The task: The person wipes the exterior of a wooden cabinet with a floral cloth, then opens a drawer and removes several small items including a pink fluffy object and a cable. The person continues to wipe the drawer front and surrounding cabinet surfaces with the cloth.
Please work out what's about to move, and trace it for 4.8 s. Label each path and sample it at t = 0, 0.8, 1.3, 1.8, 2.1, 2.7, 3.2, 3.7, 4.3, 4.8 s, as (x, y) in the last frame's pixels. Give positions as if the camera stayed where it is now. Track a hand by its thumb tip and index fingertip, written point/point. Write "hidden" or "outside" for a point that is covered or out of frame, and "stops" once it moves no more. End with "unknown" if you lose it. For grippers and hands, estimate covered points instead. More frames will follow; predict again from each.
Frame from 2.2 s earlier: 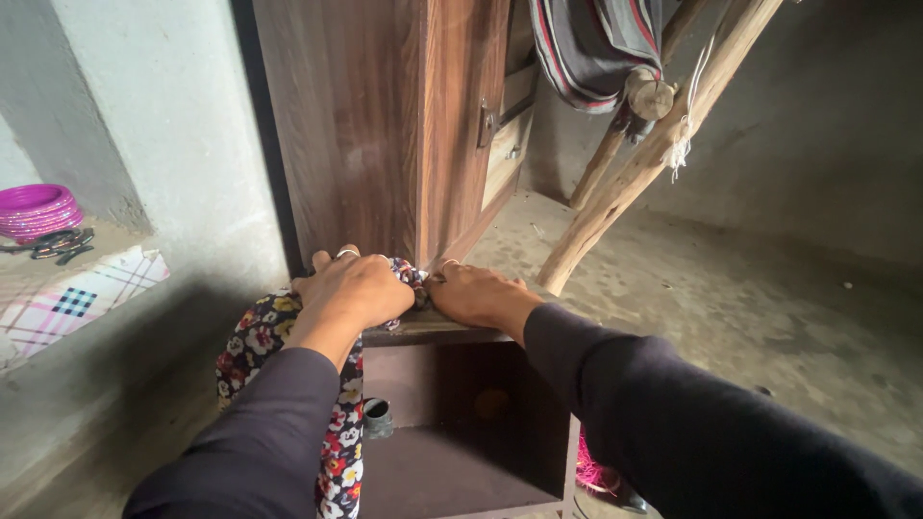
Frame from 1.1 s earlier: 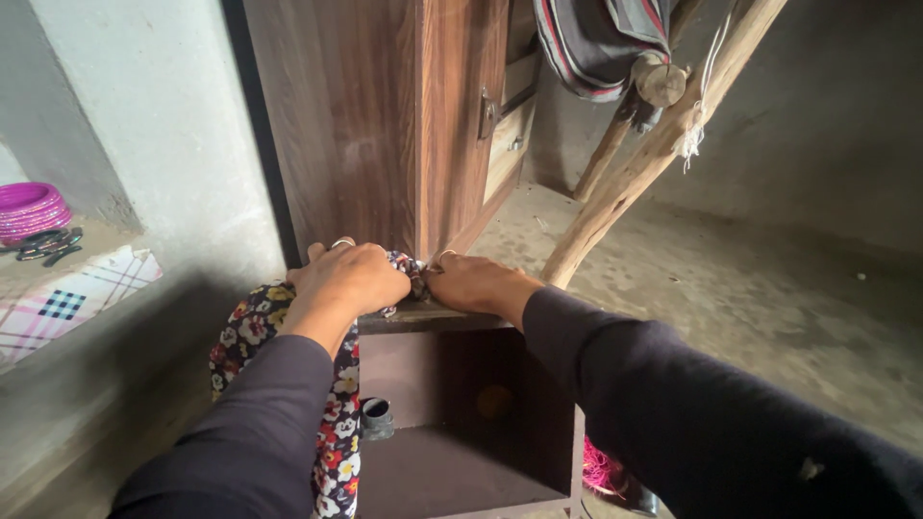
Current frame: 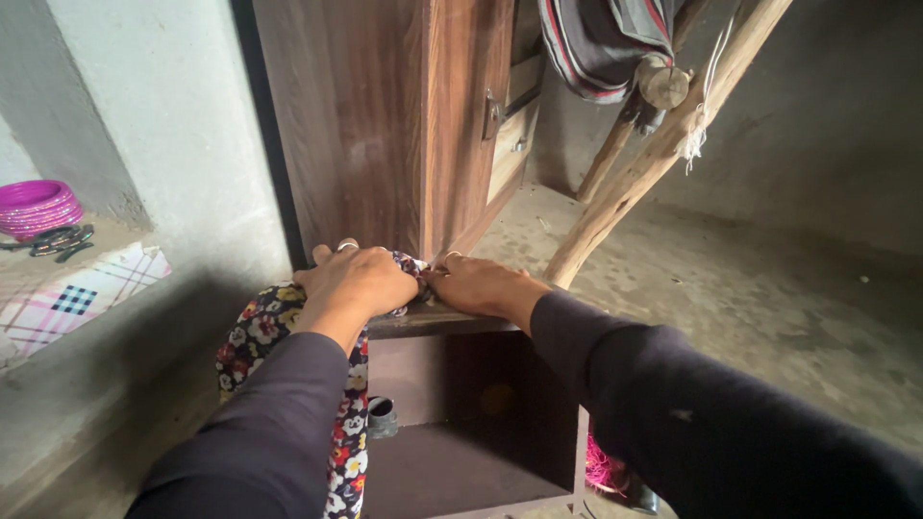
left hand: (407, 279)/(385, 270) (403, 281)/(384, 271) (404, 278)/(385, 269) (406, 280)/(385, 271) (405, 279)/(385, 269) (402, 278)/(385, 268) (401, 281)/(384, 271) (403, 281)/(384, 272) (394, 282)/(389, 268) (386, 293)/(386, 279)

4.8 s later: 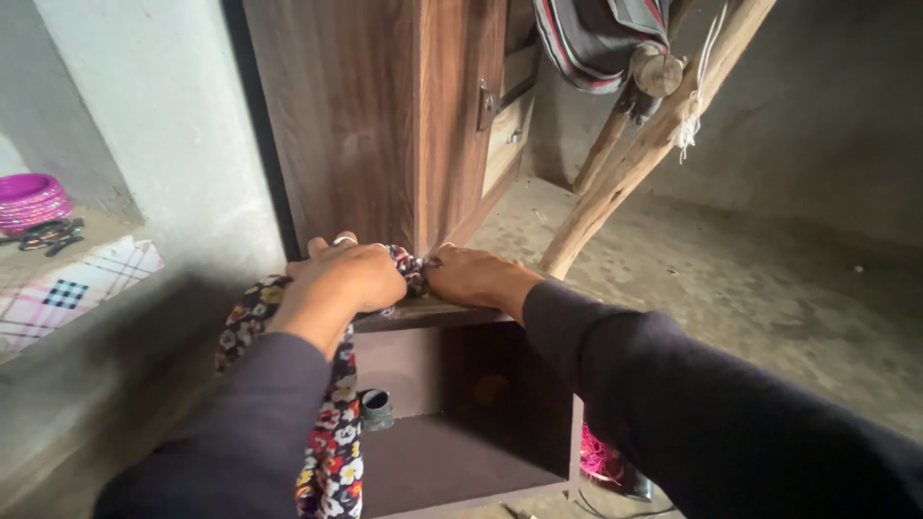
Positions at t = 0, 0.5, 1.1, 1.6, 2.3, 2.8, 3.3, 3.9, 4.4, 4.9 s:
dark floral cloth: (257, 314) (321, 385) (335, 387) (262, 321) (332, 387) (261, 317) (261, 309) (332, 385) (336, 388) (262, 299)
left hand: (381, 287)/(382, 273) (374, 289)/(381, 266) (387, 277)/(399, 256) (388, 278)/(393, 263) (407, 274)/(388, 262) (396, 269)/(389, 257) (399, 261)/(381, 254) (379, 285)/(383, 265) (380, 282)/(384, 262) (394, 270)/(378, 255)
right hand: (425, 267)/(434, 260) (419, 270)/(444, 258) (421, 270)/(446, 257) (407, 268)/(449, 260) (414, 274)/(445, 256) (404, 274)/(449, 256) (409, 272)/(450, 255) (397, 274)/(448, 255) (413, 275)/(446, 255) (404, 273)/(455, 257)

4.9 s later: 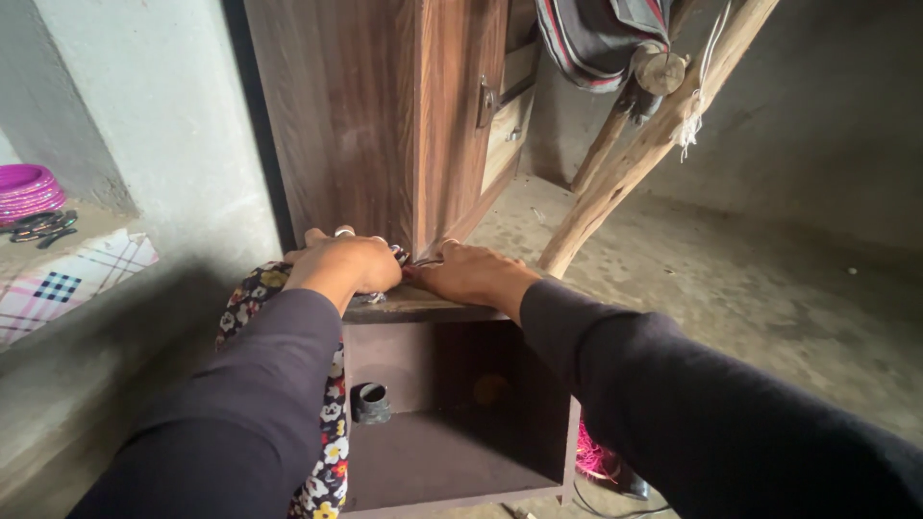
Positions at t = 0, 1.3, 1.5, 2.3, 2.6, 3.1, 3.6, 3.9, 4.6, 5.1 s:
dark floral cloth: (258, 297) (327, 390) (329, 400) (316, 384) (326, 385) (325, 417) (311, 386) (325, 385) (326, 428) (315, 391)
left hand: (390, 269)/(374, 253) (386, 266)/(377, 253) (385, 265)/(372, 247) (369, 285)/(376, 263) (374, 278)/(379, 258) (390, 257)/(373, 245) (367, 285)/(376, 262) (375, 281)/(379, 260) (389, 261)/(376, 245) (365, 285)/(375, 260)

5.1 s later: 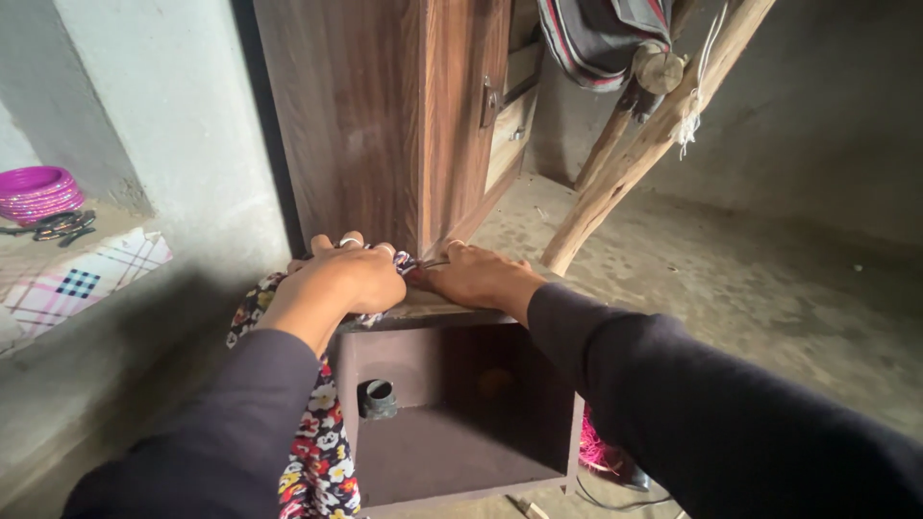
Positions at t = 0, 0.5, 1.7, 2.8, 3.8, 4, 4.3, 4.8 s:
dark floral cloth: (323, 395) (330, 398) (313, 397) (267, 291) (315, 396) stops
left hand: (373, 289)/(383, 264) (386, 284)/(393, 264) (376, 291)/(386, 268) (395, 260)/(380, 246) (369, 288)/(381, 263) (371, 291)/(385, 267) (377, 294)/(389, 272) (380, 297)/(392, 275)

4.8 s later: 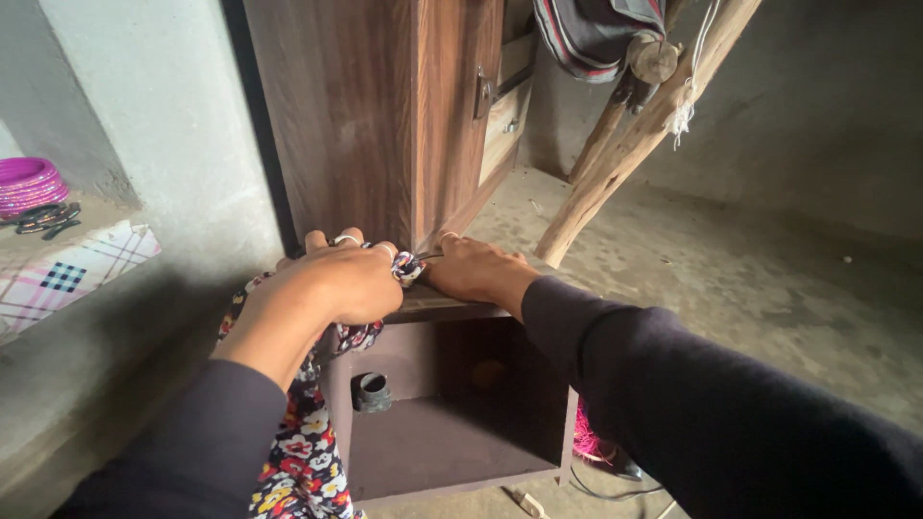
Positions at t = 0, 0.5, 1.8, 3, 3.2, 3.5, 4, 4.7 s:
dark floral cloth: (307, 395) (324, 394) (316, 392) (325, 414) (324, 413) (325, 420) (322, 416) (316, 408)
left hand: (373, 291)/(386, 269) (385, 271)/(387, 268) (374, 280)/(385, 254) (396, 263)/(381, 249) (396, 261)/(380, 248) (397, 263)/(379, 250) (392, 265)/(378, 250) (377, 280)/(385, 260)

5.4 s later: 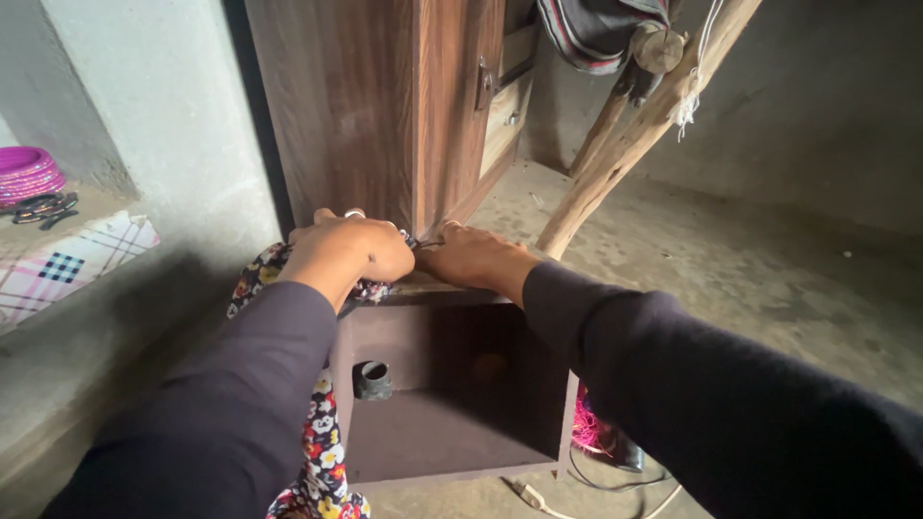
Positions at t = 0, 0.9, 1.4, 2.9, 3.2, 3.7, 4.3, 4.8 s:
dark floral cloth: (323, 404) (326, 409) (317, 396) (288, 338) (338, 328) (353, 320) (350, 348) (318, 307)
left hand: (392, 252)/(381, 244) (393, 252)/(374, 240) (385, 262)/(383, 248) (396, 304)/(393, 272) (391, 271)/(379, 231) (356, 245)/(364, 227) (380, 386)/(345, 256) (327, 301)/(306, 295)
right hand: (404, 255)/(442, 235) (400, 255)/(447, 236) (400, 261)/(446, 241) (416, 295)/(429, 285) (394, 328)/(401, 298) (374, 295)/(362, 207) (383, 351)/(371, 283) (328, 296)/(321, 153)

